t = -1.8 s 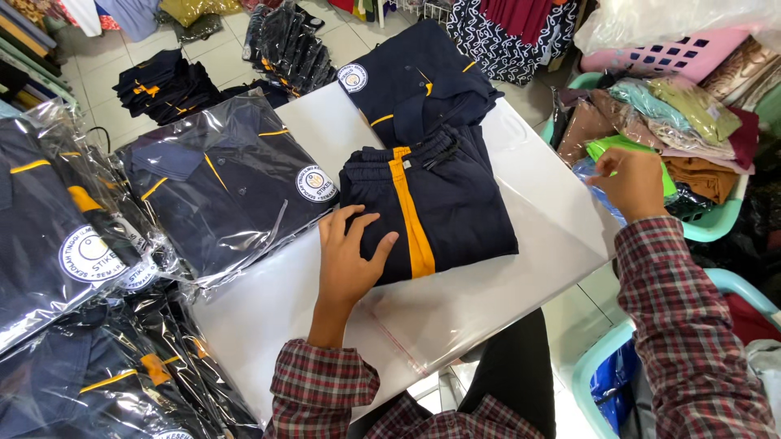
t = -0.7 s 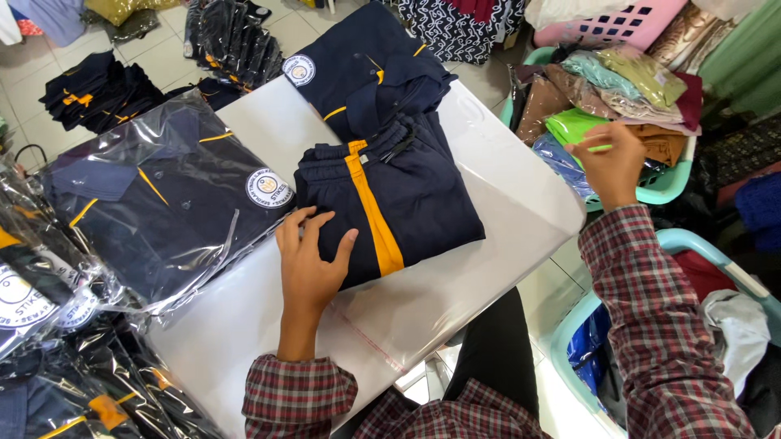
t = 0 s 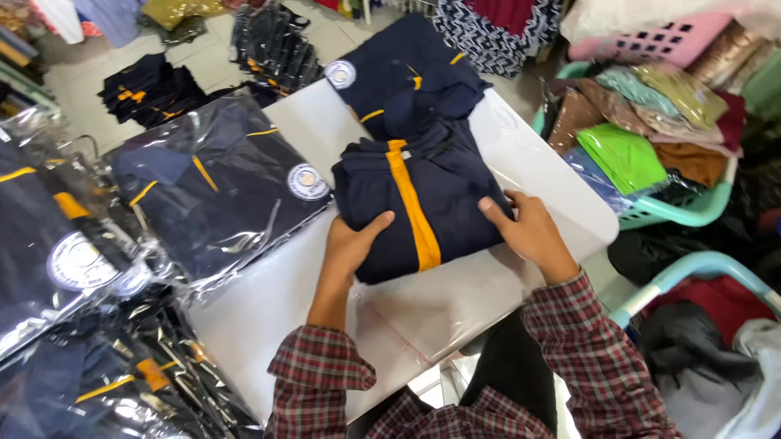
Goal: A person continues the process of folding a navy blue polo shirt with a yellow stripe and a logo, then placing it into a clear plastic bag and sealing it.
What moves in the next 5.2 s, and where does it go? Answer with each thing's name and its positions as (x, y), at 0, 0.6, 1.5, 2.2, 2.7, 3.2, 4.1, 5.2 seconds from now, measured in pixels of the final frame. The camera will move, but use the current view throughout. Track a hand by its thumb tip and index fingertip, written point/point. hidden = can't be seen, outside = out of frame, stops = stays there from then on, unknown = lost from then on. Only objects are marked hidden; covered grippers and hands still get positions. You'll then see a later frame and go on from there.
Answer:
folded navy polo shirt and pants set with yellow stripe: (421, 204) (377, 221) (278, 275) stops
clear plastic bag: (461, 290) (461, 290) (490, 248) (484, 208) (477, 207) (482, 213) (444, 216) (449, 208)
left hand: (399, 215)/(371, 210) (366, 248)/(293, 233) (408, 248)/(393, 232) (464, 238)/(451, 211) (437, 221)/(429, 221) (437, 213)/(426, 216) (471, 247)/(465, 232) (427, 230)/(417, 219)
right hand: (480, 205)/(502, 200) (446, 211)/(460, 194) (455, 273)/(452, 269) (485, 195)/(485, 193) (443, 239)/(445, 235) (456, 240)/(454, 235) (465, 233)/(475, 230) (491, 252)/(492, 209)

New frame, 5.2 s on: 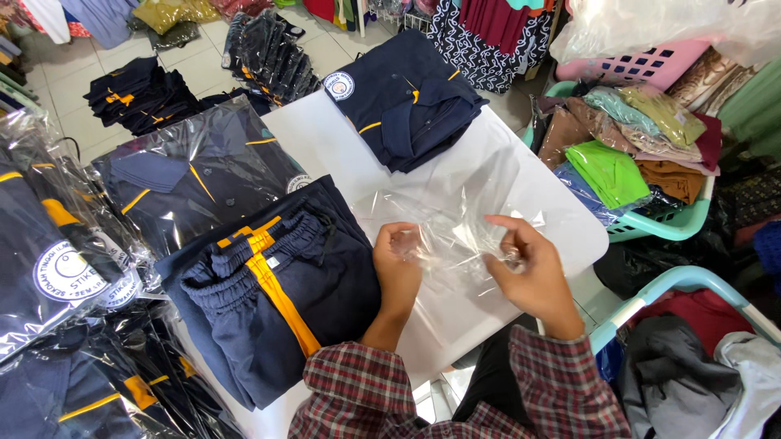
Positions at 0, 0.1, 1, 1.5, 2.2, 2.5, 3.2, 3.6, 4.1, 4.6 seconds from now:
folded navy polo shirt and pants set with yellow stripe: (275, 290) (275, 290) (275, 290) (275, 290) (275, 290) (275, 290) (275, 290) (275, 290) (275, 290) (290, 288)
clear plastic bag: (449, 222) (446, 222) (454, 208) (429, 185) (411, 229) (423, 210) (398, 225) (417, 222) (357, 195) (166, 183)
left hand: (423, 243)/(415, 231) (412, 245)/(403, 231) (478, 274)/(455, 290) (486, 232)/(389, 175) (433, 193)/(393, 162) (493, 208)/(391, 154) (412, 271)/(380, 234) (365, 269)/(351, 260) (284, 253)/(285, 248) (149, 286)/(122, 302)
right hand: (488, 265)/(489, 223) (503, 273)/(499, 223) (515, 207)/(534, 204) (510, 252)/(533, 227) (483, 289)/(475, 270) (508, 258)/(489, 245) (443, 227)/(461, 193) (489, 248)/(500, 223) (451, 234)/(443, 200) (335, 261)/(364, 213)

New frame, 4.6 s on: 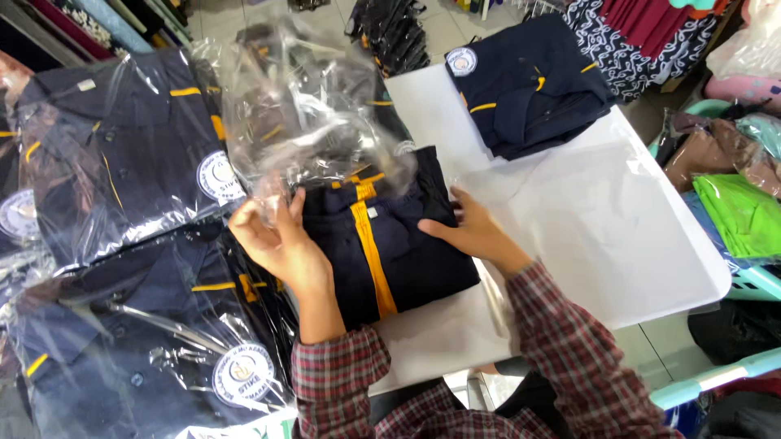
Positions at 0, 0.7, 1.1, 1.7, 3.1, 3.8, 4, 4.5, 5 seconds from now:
folded navy polo shirt and pants set with yellow stripe: (376, 244) (405, 232) (428, 282) (465, 297) (532, 268) (547, 280) (553, 289) (560, 298) (579, 298)
clear plastic bag: (311, 122) (331, 124) stops
left hand: (278, 206)/(258, 213) (387, 287)/(355, 272) (365, 314)/(408, 308) (406, 269)/(419, 270) (499, 297)/(485, 278) (514, 323)/(515, 293) (526, 333)/(506, 314) (512, 311)/(505, 286) (522, 324)/(507, 278)
right hand: (424, 229)/(459, 193) (438, 233)/(454, 197) (437, 352)/(444, 355) (533, 331)/(551, 295) (485, 320)/(533, 268) (531, 308)/(539, 280) (511, 334)/(556, 270) (534, 329)/(556, 296) (554, 328)/(581, 283)

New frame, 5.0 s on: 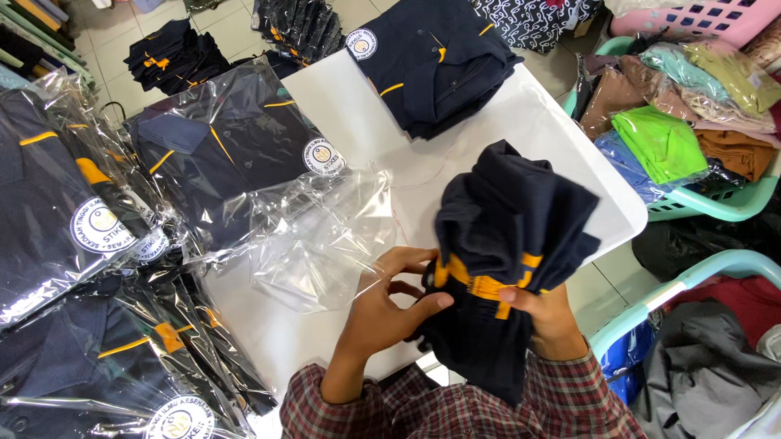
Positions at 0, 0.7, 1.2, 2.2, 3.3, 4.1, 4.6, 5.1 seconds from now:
folded navy polo shirt and pants set with yellow stripe: (503, 266) (472, 240) (483, 241) (555, 255) (554, 259) (589, 264) (484, 347) (475, 327)
clear plastic bag: (311, 241) (311, 241) (311, 241) (250, 246) (214, 188) (405, 185) (444, 186) (441, 200)
left hand: (453, 305)/(434, 261) (436, 280)/(438, 274) (440, 333)/(433, 331) (355, 284)/(347, 311) (313, 230)/(246, 215) (390, 199)/(394, 176) (422, 214)/(425, 189) (434, 247)/(441, 212)
right hand: (494, 296)/(512, 246) (451, 266)/(483, 230) (462, 274)/(500, 238) (539, 288)/(554, 247) (542, 298)/(551, 261) (613, 353)/(623, 304) (516, 379)/(494, 309) (526, 356)/(483, 275)

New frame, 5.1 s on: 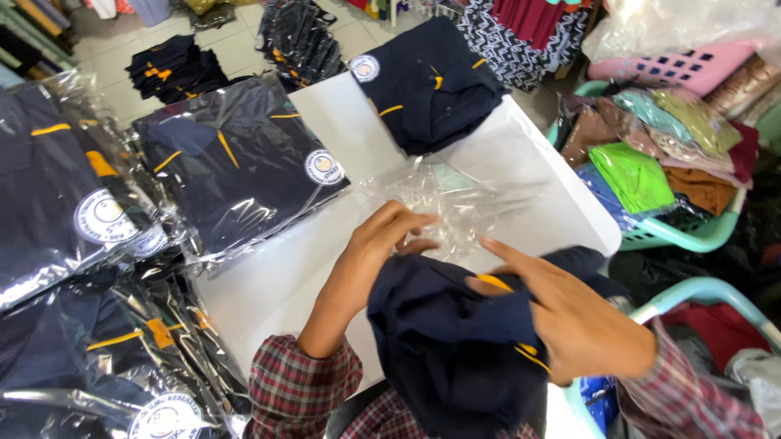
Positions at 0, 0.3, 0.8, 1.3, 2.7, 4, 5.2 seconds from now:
folded navy polo shirt and pants set with yellow stripe: (464, 335) (455, 322) (460, 312) (441, 315) (472, 296) (461, 280) (458, 283)
clear plastic bag: (439, 210) (449, 193) (399, 185) (429, 202) (450, 197) (427, 177) (430, 167)
left hand: (429, 257)/(437, 224) (418, 254)/(427, 245) (339, 197)/(348, 190) (407, 228)/(414, 230) (421, 236)/(429, 216) (428, 280)/(408, 254) (410, 220)/(410, 222)
right hand: (511, 365)/(473, 285) (498, 380)/(451, 280) (501, 358)/(464, 278) (479, 352)/(439, 271) (489, 346)/(487, 272) (439, 303)/(451, 270) (450, 294)/(456, 267)

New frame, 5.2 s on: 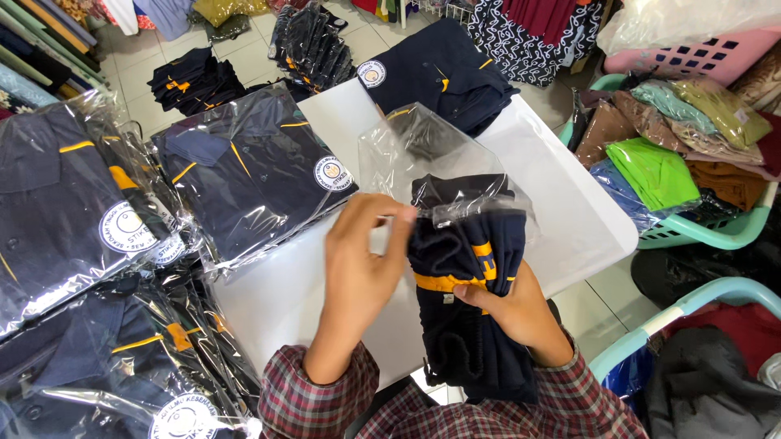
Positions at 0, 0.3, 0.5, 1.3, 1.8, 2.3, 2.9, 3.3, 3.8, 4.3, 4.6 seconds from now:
folded navy polo shirt and pants set with yellow stripe: (470, 283) (473, 285) (471, 281) (476, 285) (465, 283) (472, 274) (459, 260) (460, 273) (452, 257) (443, 252) (435, 255)
clear plastic bag: (437, 168) (441, 167) (442, 166) (437, 193) (431, 194) (443, 190) (444, 186) (443, 195) (439, 188) (432, 189) (420, 191)
left hand: (417, 222)/(417, 224) (450, 230)/(438, 201) (438, 209)/(438, 205) (447, 257)/(429, 232) (391, 237)/(397, 235) (400, 267)/(386, 249) (466, 284)/(482, 277) (412, 300)/(391, 251) (467, 291)/(425, 225) (483, 344)/(463, 300) (475, 333)/(469, 304)
right hand: (462, 294)/(468, 267) (464, 293)/(470, 265) (463, 294)/(470, 270) (467, 284)/(463, 269) (461, 283)/(457, 265) (462, 282)/(470, 264) (463, 273)/(481, 282) (453, 286)/(462, 256) (418, 274)/(464, 252) (434, 255)/(462, 228) (478, 235)/(469, 219)

